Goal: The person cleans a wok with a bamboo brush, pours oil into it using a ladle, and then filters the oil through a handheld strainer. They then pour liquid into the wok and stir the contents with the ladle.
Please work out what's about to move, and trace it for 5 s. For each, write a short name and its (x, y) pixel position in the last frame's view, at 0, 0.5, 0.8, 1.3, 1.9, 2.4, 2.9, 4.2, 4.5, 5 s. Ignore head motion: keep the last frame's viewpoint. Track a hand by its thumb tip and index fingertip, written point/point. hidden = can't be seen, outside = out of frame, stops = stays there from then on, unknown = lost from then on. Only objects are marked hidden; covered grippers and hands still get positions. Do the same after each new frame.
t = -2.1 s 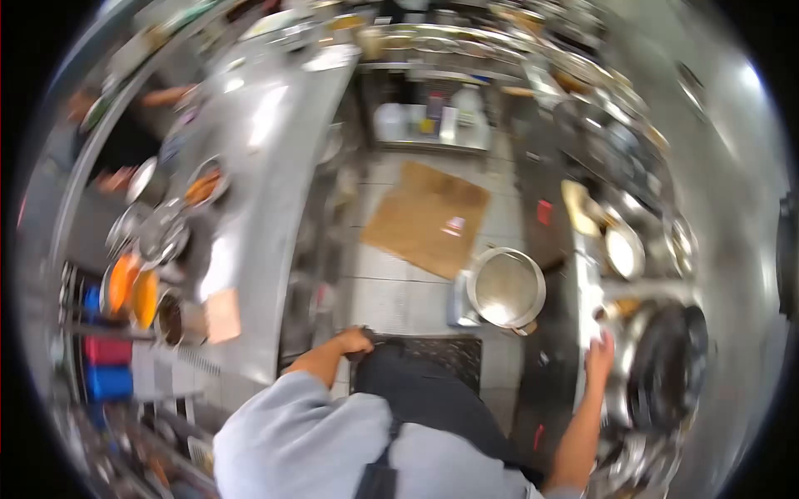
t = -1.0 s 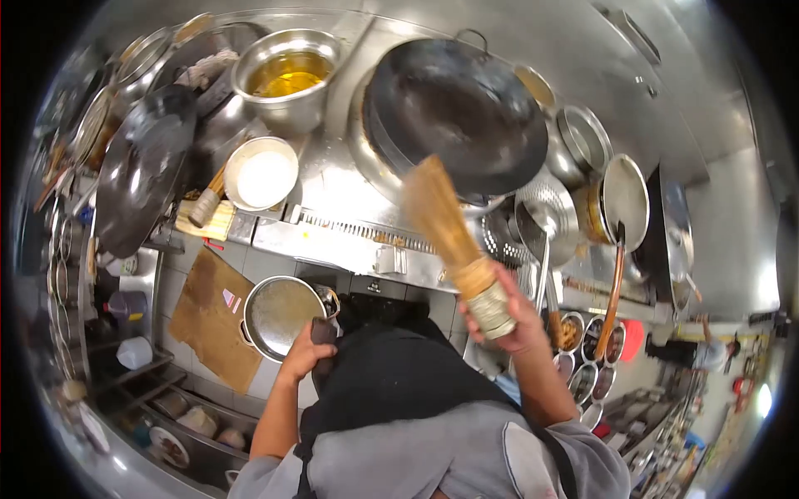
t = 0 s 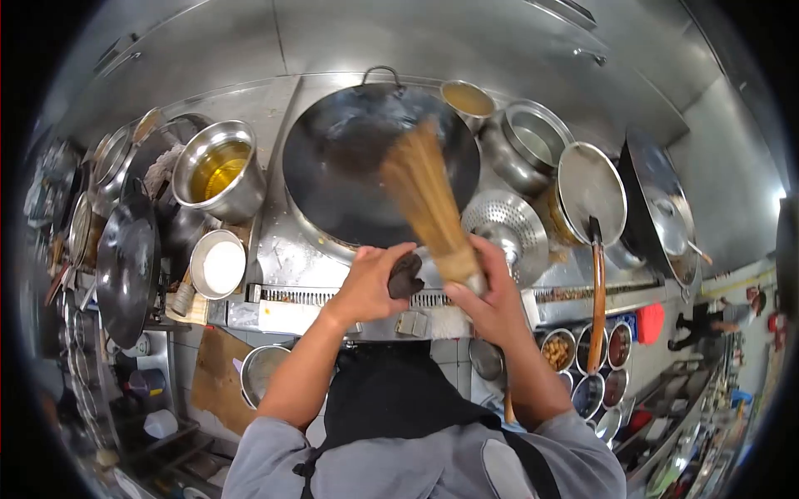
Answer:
bamboo wok brush: (434, 210) (399, 105) (414, 156) (433, 167) (558, 79) (533, 85) (329, 266) (280, 279) stops
dark folded cloth: (404, 276) (405, 274) (404, 276) (400, 274) (393, 273) (393, 269) (310, 364) (377, 316) (370, 326) (368, 330)
left hand: (406, 296)/(412, 244) (403, 297)/(406, 242) (399, 299)/(405, 245) (398, 293)/(403, 244) (390, 296)/(395, 248) (392, 297)/(395, 246) (306, 366)/(314, 348) (385, 324)/(365, 301) (373, 332)/(349, 301) (369, 304)/(355, 285)
right hand: (451, 286)/(474, 236) (409, 124)/(418, 114) (427, 167)/(429, 161) (453, 179)/(447, 172) (571, 91)/(579, 78) (537, 100)/(547, 101) (359, 302)/(358, 262) (462, 411)/(462, 405) (467, 407)/(468, 402) (486, 384)/(480, 384)

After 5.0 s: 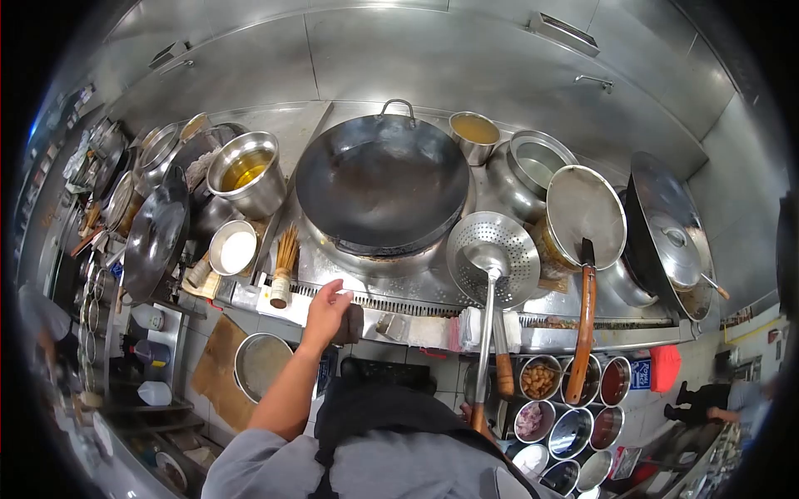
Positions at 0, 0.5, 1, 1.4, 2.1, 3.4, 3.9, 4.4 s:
black wok with loop handles: (382, 182) (379, 185) (359, 190) stops
long steel ladle: (488, 318) (486, 317) (491, 276) (469, 218) (450, 258) (460, 270) (454, 257) (416, 296)
left hand: (346, 293)/(340, 278) (328, 226)/(339, 231) (290, 253)/(302, 265) (291, 248)/(303, 263) (293, 248)/(305, 261) (290, 248)/(302, 262) stops
right hand: (465, 404)/(461, 405) (477, 417)/(470, 420) (480, 392)/(496, 371) (503, 288)/(503, 245) (506, 305)/(499, 272) (518, 313)/(513, 284) (510, 318)/(509, 291) (475, 346)/(476, 318)

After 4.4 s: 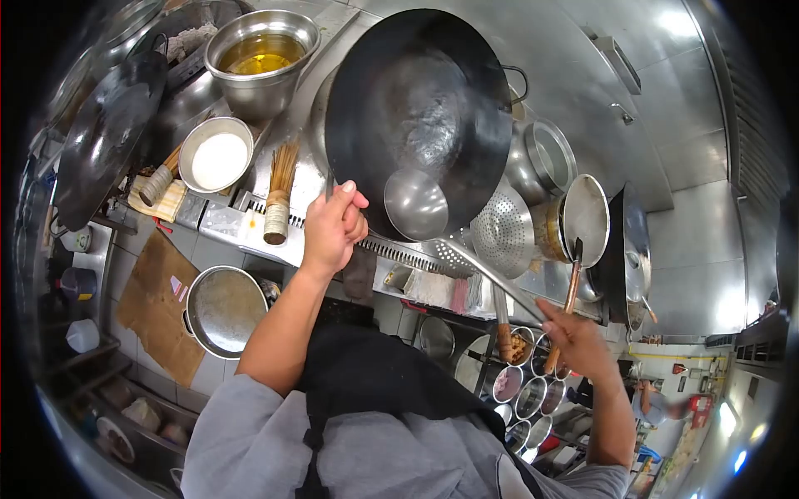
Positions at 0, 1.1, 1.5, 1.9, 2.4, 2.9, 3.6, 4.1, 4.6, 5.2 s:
black wok with loop handles: (418, 125) (424, 126) (430, 130) (411, 136) (434, 131) (425, 132) (442, 126) (442, 132) (457, 133) (422, 114)
long steel ladle: (477, 264) (538, 210) (551, 204) (572, 229) (531, 235) (533, 241) (580, 231) (568, 233) (609, 218) (447, 150)
left hand: (347, 181)/(359, 202) (349, 150)/(357, 173) (352, 152)/(359, 175) (323, 159)/(333, 177) (351, 164)/(362, 188) (351, 169)/(360, 192) (379, 160)/(391, 172) (382, 164)/(397, 179) (437, 217)/(424, 211) (482, 212)/(478, 210)
right hand: (549, 328)/(545, 302) (591, 272)/(589, 247) (594, 261)/(594, 238) (573, 314)/(576, 299) (586, 290)/(586, 261) (586, 303)/(584, 275) (558, 325)/(564, 306) (542, 329)/(545, 310) (565, 311)/(581, 290) (448, 244)/(455, 213)

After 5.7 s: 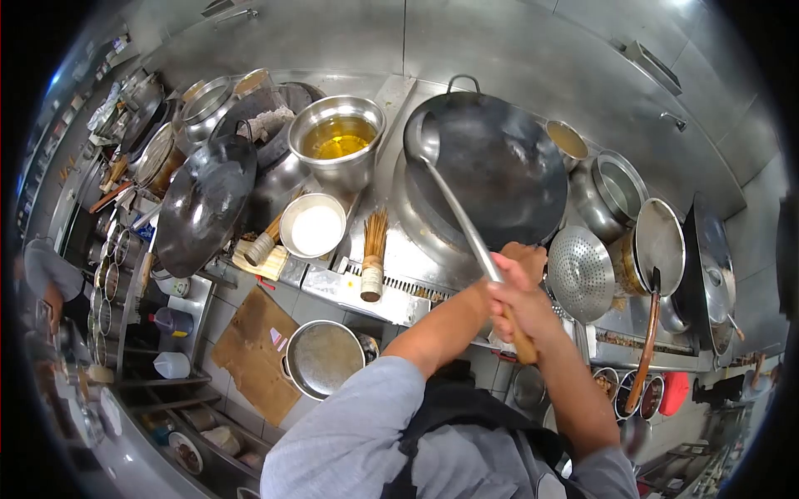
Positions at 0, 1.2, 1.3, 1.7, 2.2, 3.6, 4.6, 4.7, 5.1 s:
black wok with loop handles: (486, 171) (490, 173) (490, 172) (492, 172) (482, 170) (484, 168) (516, 181) stops
long steel ladle: (459, 217) (501, 224) (473, 241) (471, 223) (512, 209) (435, 188) (620, 336) (615, 336) (591, 339)
left hand: (544, 264)/(536, 263) (531, 264)/(524, 263) (530, 264)/(522, 263) (526, 263)/(519, 263) (535, 256)/(529, 257) (545, 260)/(539, 261) (495, 260)/(484, 258) (499, 261)/(488, 258) (505, 262)/(495, 259)
right hand: (490, 289)/(492, 259) (507, 307)/(512, 279) (508, 319)/(511, 289) (481, 289)/(489, 259) (492, 262)/(503, 241) (431, 243)/(450, 219) (568, 395)/(565, 381) (562, 393)/(555, 382) (545, 395)/(531, 392)

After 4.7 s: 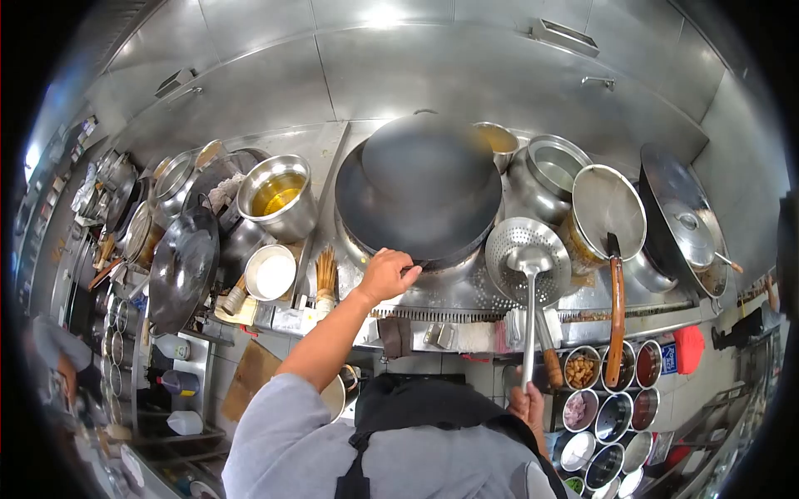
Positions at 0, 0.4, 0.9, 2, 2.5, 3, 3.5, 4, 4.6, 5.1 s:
black wok with loop handles: (418, 193) (416, 198) (426, 201) (405, 206) (406, 197) (409, 191) (414, 191) stops
long steel ladle: (531, 312) (532, 322) (538, 317) (528, 319) (413, 247) (369, 232) (356, 239) (592, 310) (676, 337) (684, 324)
left hand: (419, 269)/(409, 269) (425, 269)/(416, 268) (417, 286)/(408, 269) (424, 280)/(421, 267) (459, 266)/(455, 264) (463, 259)/(458, 262) (467, 257)/(460, 261) (438, 268)/(437, 263) (579, 322)/(569, 311) (618, 317)/(614, 314)
right hand: (531, 383)/(521, 372) (525, 388)/(512, 389) (505, 411)/(504, 407) (524, 383)/(520, 371) (430, 321)/(442, 291) (367, 285)/(386, 258) (371, 296)/(382, 266) (535, 408)/(555, 382) (624, 406)/(632, 392) (641, 387)/(650, 375)

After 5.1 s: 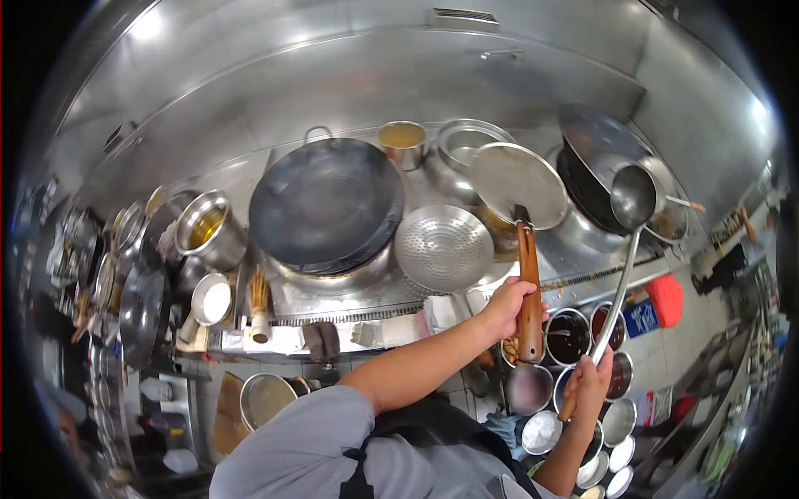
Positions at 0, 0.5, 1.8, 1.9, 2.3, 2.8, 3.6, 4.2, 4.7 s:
long steel ladle: (623, 277) (569, 234) (394, 169) (353, 176) (342, 214) (542, 219) (531, 232) (353, 197) (380, 218)
mesh strainer with wooden handle: (521, 213) (444, 133) (286, 218) (293, 216) (292, 222) (295, 233) (298, 227) stops
left hand: (536, 285)/(533, 283) (402, 229)/(408, 209) (275, 304)/(274, 289) (279, 301)/(280, 287) (269, 301)/(273, 288) (252, 303)/(275, 303) (300, 280)/(295, 270) (331, 268)/(326, 272) (322, 272)/(319, 275)
right hand: (585, 356)/(596, 340) (555, 295)/(562, 280) (432, 193)/(407, 191) (388, 194)/(367, 193) (367, 277)/(369, 253) (533, 294)/(548, 271) (543, 236)/(540, 243) (381, 205)/(369, 208) (403, 289)/(411, 259)

